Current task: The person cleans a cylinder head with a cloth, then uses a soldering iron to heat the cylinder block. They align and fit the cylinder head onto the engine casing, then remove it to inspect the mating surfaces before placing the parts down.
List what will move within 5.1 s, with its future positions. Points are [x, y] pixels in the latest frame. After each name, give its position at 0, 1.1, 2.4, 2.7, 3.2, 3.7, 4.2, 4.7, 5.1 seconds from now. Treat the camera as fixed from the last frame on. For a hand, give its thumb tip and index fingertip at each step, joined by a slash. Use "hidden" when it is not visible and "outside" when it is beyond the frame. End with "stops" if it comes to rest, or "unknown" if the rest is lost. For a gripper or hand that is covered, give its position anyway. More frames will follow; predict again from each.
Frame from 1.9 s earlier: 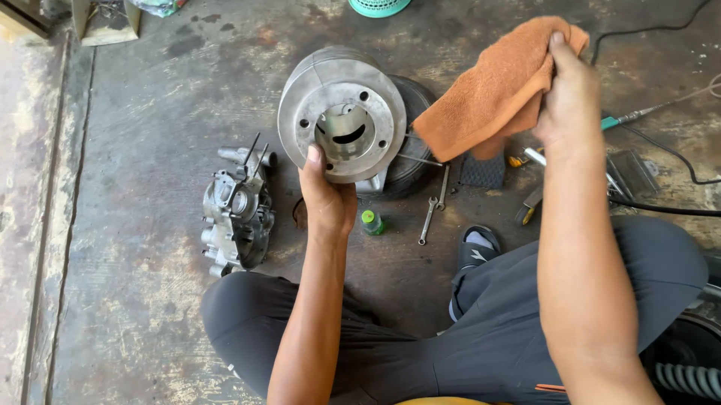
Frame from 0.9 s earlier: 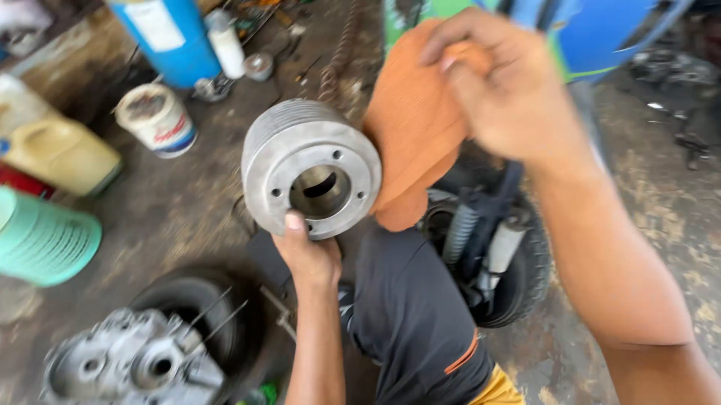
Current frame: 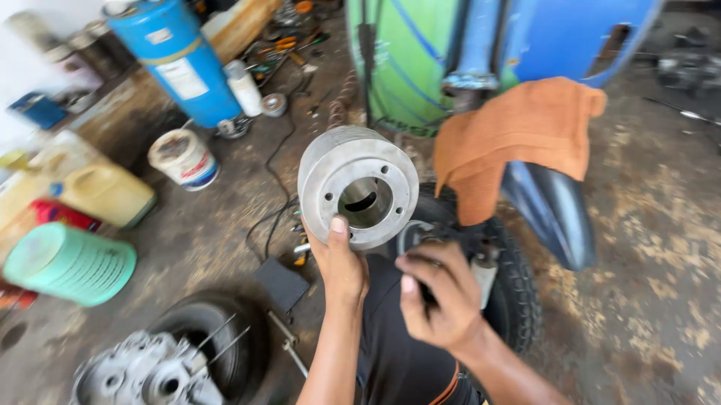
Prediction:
finned metal cylinder block: [358, 187] [174, 365] [197, 393] [203, 390] [192, 353] [210, 378] [212, 382] [215, 363] [213, 360]
left hand: [337, 212]/[301, 197] outside/[142, 394] [189, 382]/[137, 375] [194, 387]/[142, 377] [188, 389]/[146, 382] [207, 386]/[143, 381] [208, 383]/[152, 382] stops
right hand: [409, 277]/[398, 261] [200, 397]/[175, 313] [230, 386]/[232, 388] [228, 380]/[248, 366] [218, 401]/[216, 311] [224, 379]/[242, 335] [230, 376]/[249, 348] [238, 381]/[235, 317] [233, 377]/[231, 315]

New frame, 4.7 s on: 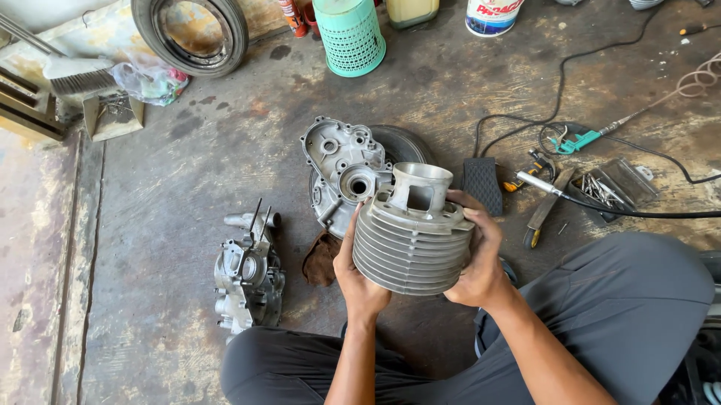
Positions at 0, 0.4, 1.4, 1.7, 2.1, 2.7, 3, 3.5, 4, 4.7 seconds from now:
finned metal cylinder block: [412, 234] [413, 231] [429, 237] [432, 239] [432, 250] [430, 234] [433, 235] [419, 205] [407, 143] [457, 135]
teal air blow gun: [580, 141] [580, 141] [580, 141] [580, 141] [580, 141] [580, 141] [580, 141] [580, 141] [574, 153] [570, 161]
left hand: [401, 245]/[362, 206] [399, 242]/[363, 205] [415, 245]/[368, 212] [416, 246]/[368, 213] [415, 262]/[360, 218] [408, 250]/[364, 209] [415, 251]/[367, 209] [329, 241]/[387, 197] [353, 146]/[399, 129] [416, 129]/[443, 130]
right hand: [414, 261]/[465, 214] [413, 255]/[463, 209] [421, 262]/[478, 206] [425, 265]/[483, 206] [441, 278]/[491, 208] [439, 263]/[486, 198] [438, 263]/[487, 201] [416, 243]/[468, 185] [516, 125]/[525, 72] [573, 168]/[568, 163]

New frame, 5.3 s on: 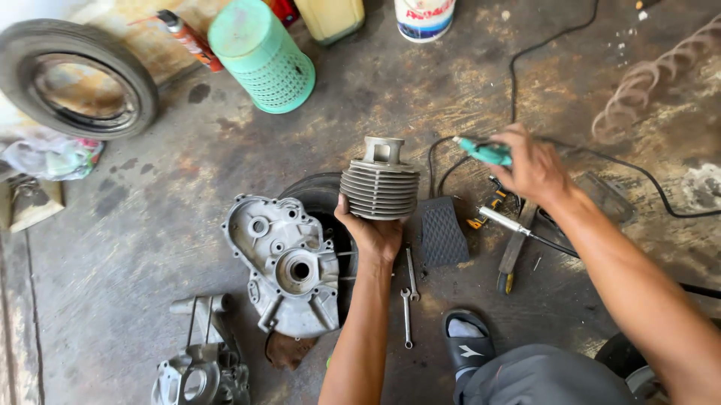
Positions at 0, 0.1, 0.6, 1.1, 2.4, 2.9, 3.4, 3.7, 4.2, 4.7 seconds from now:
finned metal cylinder block: [380, 183] [369, 181] [348, 192] [347, 188] [342, 201] [340, 201] [334, 206] [340, 205] [341, 209] [333, 214]
teal air blow gun: [487, 152] [460, 166] [398, 203] [385, 233] [377, 210] [396, 247] [405, 206] [408, 219] [412, 210] [418, 203]
left hand: [335, 194]/[366, 176] [326, 196]/[356, 178] [306, 207]/[333, 183] [318, 207]/[333, 181] [326, 217]/[306, 201] [289, 219]/[339, 188] [287, 219]/[347, 191] [288, 217]/[349, 191] [294, 219]/[359, 198] [291, 221]/[357, 199]
right hand: [491, 161]/[498, 135] [461, 169]/[457, 143] [414, 209]/[402, 189] [396, 236]/[388, 217] [392, 215]/[382, 195] [411, 248]/[401, 231] [419, 210]/[415, 196] [419, 224]/[410, 204] [424, 215]/[411, 194] [428, 209]/[423, 191]

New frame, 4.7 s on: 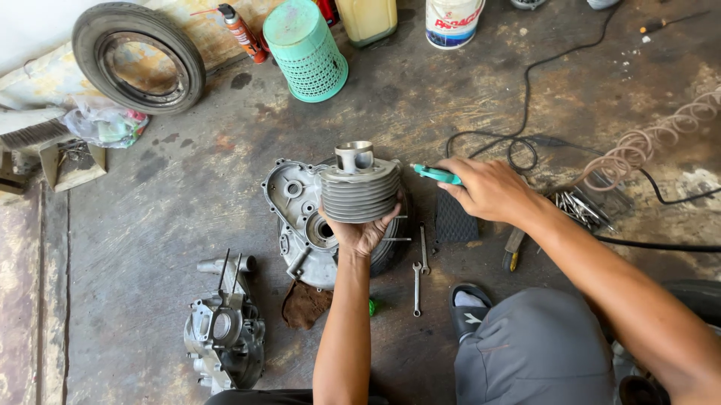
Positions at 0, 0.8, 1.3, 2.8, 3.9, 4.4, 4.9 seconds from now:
finned metal cylinder block: [359, 187] [363, 177] [366, 182] [410, 198] [364, 266] [418, 235] [408, 251]
teal air blow gun: [439, 175] hidden hidden [530, 176] [523, 195] stops
left hand: [322, 189]/[382, 176] [397, 201]/[332, 178] [405, 206]/[337, 179] [392, 220]/[377, 189] [331, 315]/[354, 250] [403, 285]/[383, 258] [419, 310]/[359, 227]
right hand: [447, 183]/[443, 168] [428, 186]/[424, 169] [407, 203]/[403, 191] [492, 198]/[494, 182] [377, 331]/[396, 224] [431, 245]/[456, 196] [416, 250]/[432, 208]

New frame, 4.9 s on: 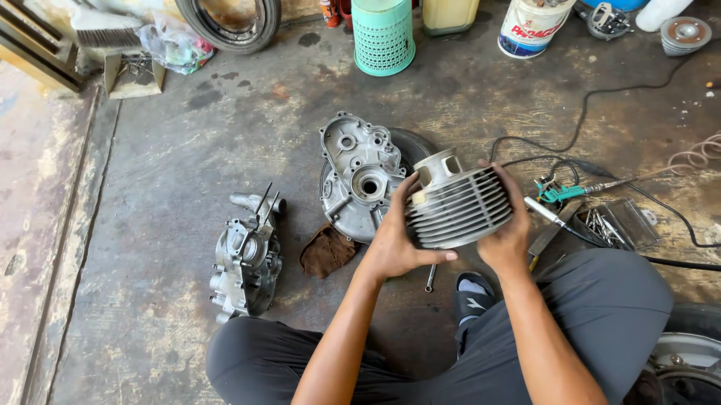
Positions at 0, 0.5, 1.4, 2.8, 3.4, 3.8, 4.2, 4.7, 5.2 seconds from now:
finned metal cylinder block: [457, 204] [463, 192] [485, 186] [518, 174] [501, 182] [522, 179] [549, 172] [536, 169] [501, 182]
rounded engine casing half with studs: [360, 177] [360, 177] [365, 173] [351, 188] [376, 181] [355, 179] [344, 183] [341, 190] [347, 191]
left hand: [453, 259]/[415, 174] [478, 240]/[429, 187] [362, 229]/[374, 196] [355, 190]/[360, 176] [371, 182]/[366, 164] [315, 180]/[308, 165] [300, 167]/[300, 145] [306, 165]/[301, 157] [312, 161]/[307, 153]
right hand: [464, 206]/[494, 169] [505, 211]/[490, 195] [528, 182]/[502, 182] [570, 189]/[531, 158] [551, 187]/[526, 173] [582, 189]/[556, 170] [608, 185]/[567, 153] [586, 164]/[561, 160] [533, 154]/[518, 169]

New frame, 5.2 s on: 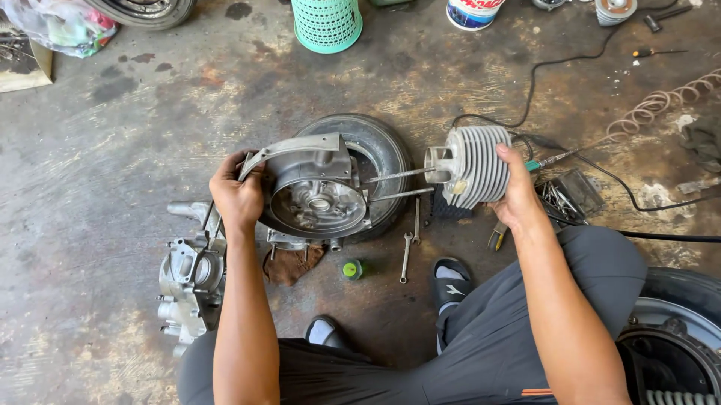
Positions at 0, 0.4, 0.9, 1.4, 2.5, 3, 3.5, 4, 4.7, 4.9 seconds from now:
finned metal cylinder block: [471, 166] [460, 168] [457, 166] [458, 167] [444, 171] [426, 180] [404, 185] [425, 174] [421, 180] [420, 179]
rounded engine casing half with studs: [309, 191] [313, 192] [315, 193] [316, 194] [319, 191] [321, 194] [325, 195] [342, 187] stops
left hand: [263, 162]/[255, 153] [269, 160]/[259, 153] [273, 162]/[263, 153] [274, 161]/[265, 154] [281, 160]/[270, 153] [285, 163]/[272, 152] [291, 164]/[279, 151] [302, 150]/[296, 132] [306, 155]/[282, 158] [312, 159]/[281, 160]
right hand: [504, 137]/[485, 151] [492, 136]/[475, 154] [487, 133]/[471, 152] [486, 133]/[470, 150] [462, 140]/[457, 156] [443, 155]/[445, 159] [417, 166]/[420, 161] [439, 167]/[445, 146] [435, 181]/[444, 154] [435, 182]/[446, 155]

